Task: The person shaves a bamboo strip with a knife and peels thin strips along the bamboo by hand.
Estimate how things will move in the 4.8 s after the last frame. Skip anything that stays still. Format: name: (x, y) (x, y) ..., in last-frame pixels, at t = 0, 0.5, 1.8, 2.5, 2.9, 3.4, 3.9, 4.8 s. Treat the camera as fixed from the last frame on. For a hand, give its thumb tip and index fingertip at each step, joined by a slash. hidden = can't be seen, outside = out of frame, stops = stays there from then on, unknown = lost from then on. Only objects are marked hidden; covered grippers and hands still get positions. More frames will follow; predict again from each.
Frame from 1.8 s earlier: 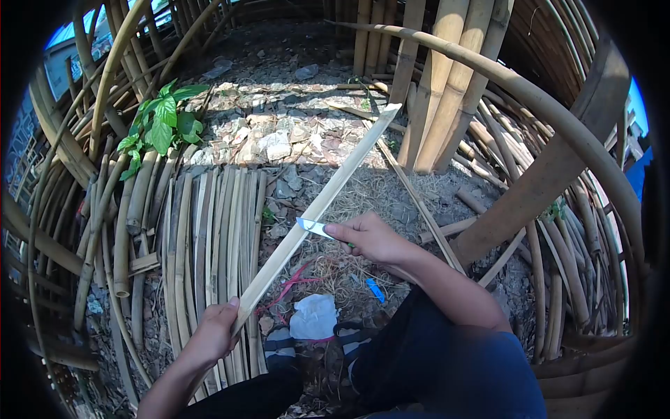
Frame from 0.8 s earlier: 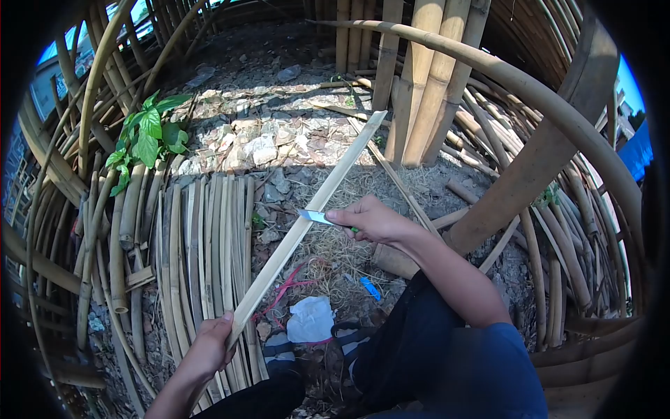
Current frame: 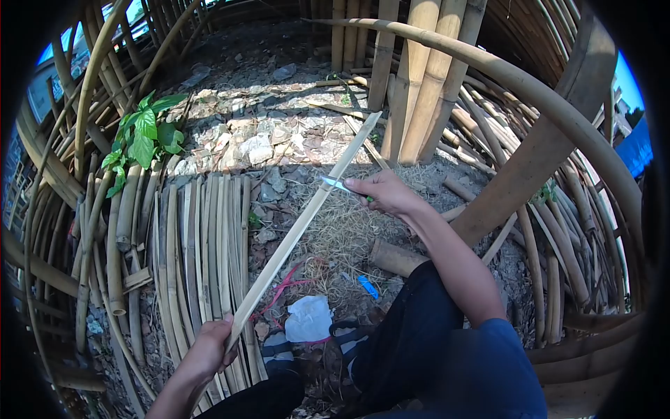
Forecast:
long pale bamboo strip: (310, 232) (315, 239) (311, 224) (309, 220) (310, 223) (308, 222) (305, 228) (297, 218)
knife with green handle: (352, 190) (410, 154) (367, 170) (371, 167) (385, 161) (372, 172) (376, 165) (380, 159)
right hand: (347, 181)/(363, 202) (404, 147)/(409, 168) (364, 172)/(381, 183) (371, 166)/(385, 175) (387, 161)/(395, 174) (369, 175)/(382, 180) (376, 167)/(389, 174) (378, 166)/(378, 187)

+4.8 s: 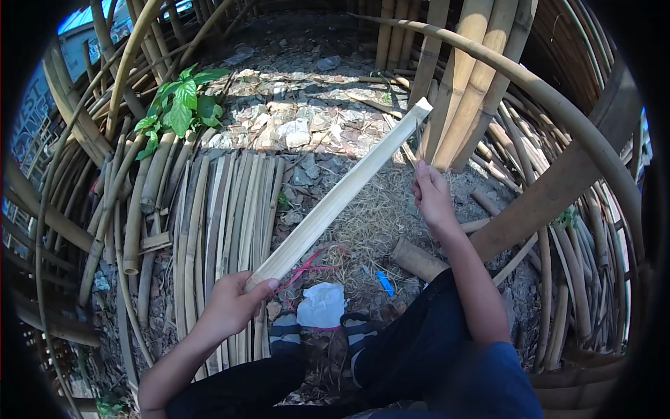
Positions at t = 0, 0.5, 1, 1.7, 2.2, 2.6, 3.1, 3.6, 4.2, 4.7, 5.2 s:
long pale bamboo strip: (337, 199) (347, 186) (346, 176) (339, 184) (336, 192) (345, 193) (327, 182) (328, 173) (322, 182) (324, 197) (328, 204)
knife with green handle: (421, 157) (309, 256) (322, 238) (350, 207) (369, 181) (308, 247) (306, 253) (321, 234) (356, 188) (381, 161) (401, 146)
left hand: (274, 281)/(264, 298) (285, 273)/(263, 284) (280, 267)/(256, 279) (275, 272)/(253, 283) (272, 281)/(248, 290) (276, 276)/(263, 280) (262, 278)/(258, 275) (257, 278)/(255, 273) (253, 287)/(251, 281) (252, 300)/(249, 296) (252, 304)/(250, 304)
right hand: (419, 162)/(415, 183) (300, 263)/(325, 263) (308, 247)/(336, 245) (339, 212)/(361, 218) (368, 185)/(383, 198) (299, 251)/(324, 254) (298, 258)/(323, 258) (308, 241)/(334, 240) (348, 191)/(367, 199) (378, 163)/(392, 176) (401, 146)/(411, 158)

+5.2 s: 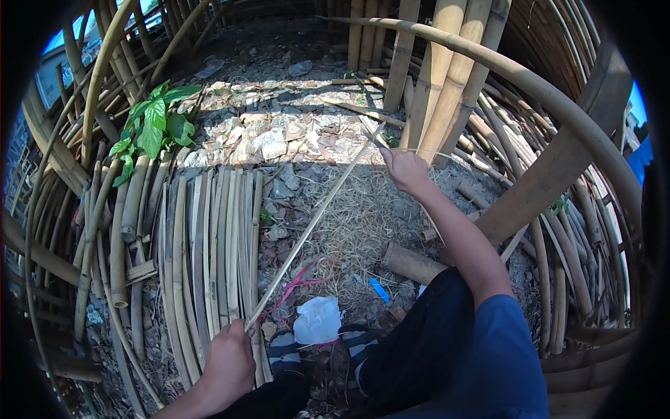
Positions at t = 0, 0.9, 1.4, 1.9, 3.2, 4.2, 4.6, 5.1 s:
long pale bamboo strip: (313, 223) (289, 219) (299, 227) (312, 224) stops
knife with green handle: (383, 150) (408, 157) (401, 259) (309, 254) (378, 166) (326, 234) (359, 179) (428, 149)
left hand: (247, 338)/(244, 338) (238, 328)/(231, 334) (248, 330)/(250, 339) (256, 328)/(258, 338) (253, 336)/(250, 345) (250, 336)/(250, 347) (250, 338)/(251, 351) (246, 346)/(245, 357)
right hand: (383, 151)/(395, 161) (408, 150)/(414, 167) (399, 265)/(413, 262) (308, 261)/(332, 265) (378, 164)/(388, 186) (317, 237)/(339, 242) (359, 183)/(374, 199) (431, 148)/(434, 169)

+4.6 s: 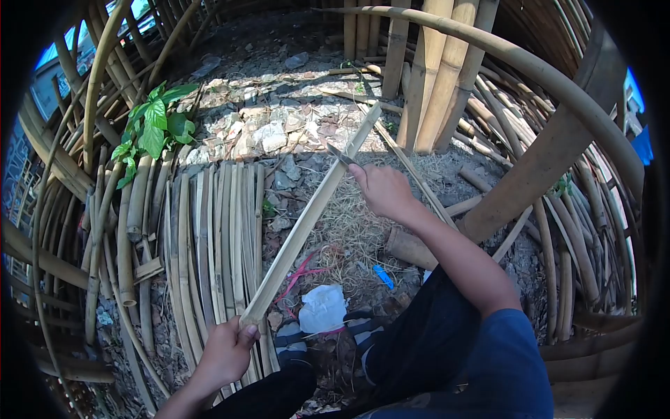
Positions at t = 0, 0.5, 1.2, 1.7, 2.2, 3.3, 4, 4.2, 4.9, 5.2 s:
long pale bamboo strip: (312, 212) (312, 211) (317, 214) (315, 219) (311, 212) (304, 212) (311, 224) (309, 221) (318, 214) (319, 192)
knife with green handle: (354, 164) (424, 133) (379, 146) (362, 168) (427, 130) (436, 201) (429, 232) (446, 219) (458, 226) (457, 215)
left hand: (251, 326)/(252, 339) (247, 333)/(247, 344) (252, 333)/(250, 343) (254, 332)/(252, 342) (249, 330)/(248, 340) (256, 303)/(256, 314) (268, 301)/(267, 312) (267, 298)/(267, 310) (274, 295)/(274, 308) (275, 278)/(275, 296)
right hand: (354, 167)/(370, 183) (427, 131)/(432, 152) (377, 146)/(391, 164) (362, 167)/(376, 180) (427, 130)/(432, 151) (439, 191)/(424, 195) (439, 221)/(441, 223) (458, 215)/(460, 216) (474, 215)/(469, 222) (454, 190)/(450, 195)

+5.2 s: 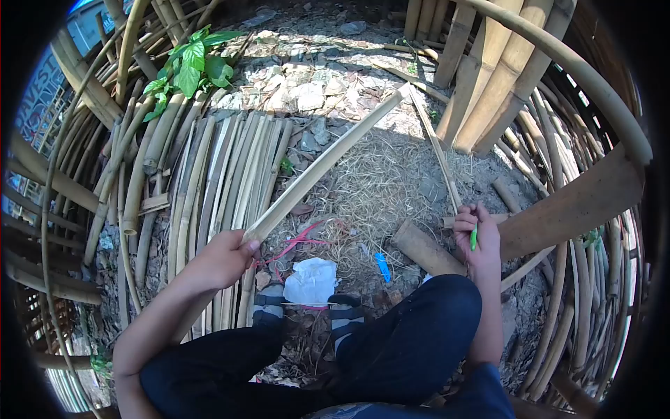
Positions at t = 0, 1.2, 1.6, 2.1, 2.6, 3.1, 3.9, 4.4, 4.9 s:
long pale bamboo strip: (326, 160) (353, 116) (328, 120) (324, 117) (328, 126) (317, 127) (314, 148) (315, 159) (305, 155)
knife with green handle: (474, 228) (277, 229) (267, 225) (268, 217) (266, 226) (309, 181) (367, 128) (289, 210) (274, 230)
left hand: (256, 241)/(252, 259) (250, 238)/(258, 246) (246, 233)/(253, 241) (244, 227)/(244, 250) (245, 236)/(239, 261) (239, 237)/(231, 264) (228, 257)/(220, 281) (231, 258)/(226, 267) (229, 257)/(224, 260)
right hand: (479, 200)/(473, 204) (257, 239)/(298, 239) (245, 236)/(286, 235) (249, 226)/(288, 228) (251, 228)/(291, 232) (289, 189)/(328, 199) (359, 134)/(385, 159) (279, 217)/(316, 230) (261, 239)/(294, 241)

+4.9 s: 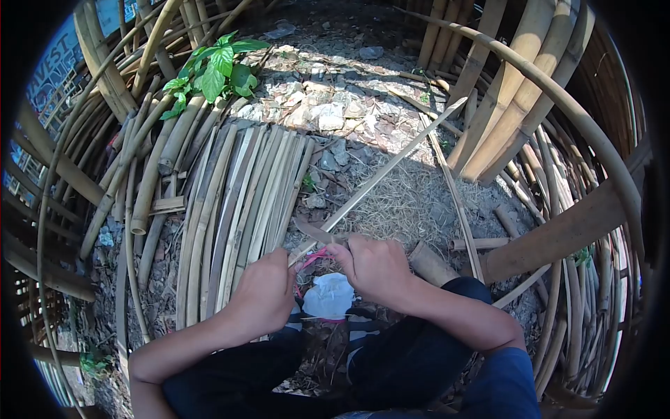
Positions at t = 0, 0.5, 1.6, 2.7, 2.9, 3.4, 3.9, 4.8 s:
long pale bamboo strip: (376, 178) (376, 166) (371, 164) (373, 190) (372, 190) (361, 190) (369, 199) (362, 209)
knife with green handle: (340, 242) (338, 245) (366, 215) (424, 167) (376, 209) (401, 185) (446, 157) (435, 162)
left hand: (296, 266)/(284, 269) (294, 260)/(286, 259) (287, 262)/(278, 261) (281, 283)/(271, 284) (281, 280)/(272, 283) (273, 283)/(267, 284) (267, 293)/(261, 296) (273, 295)/(263, 303)
right hand: (330, 250)/(356, 253) (320, 253)/(349, 252) (351, 218)/(378, 227) (427, 168)/(431, 193) (382, 202)/(393, 223) (393, 186)/(408, 201) (445, 155)/(446, 180) (434, 165)/(440, 184)

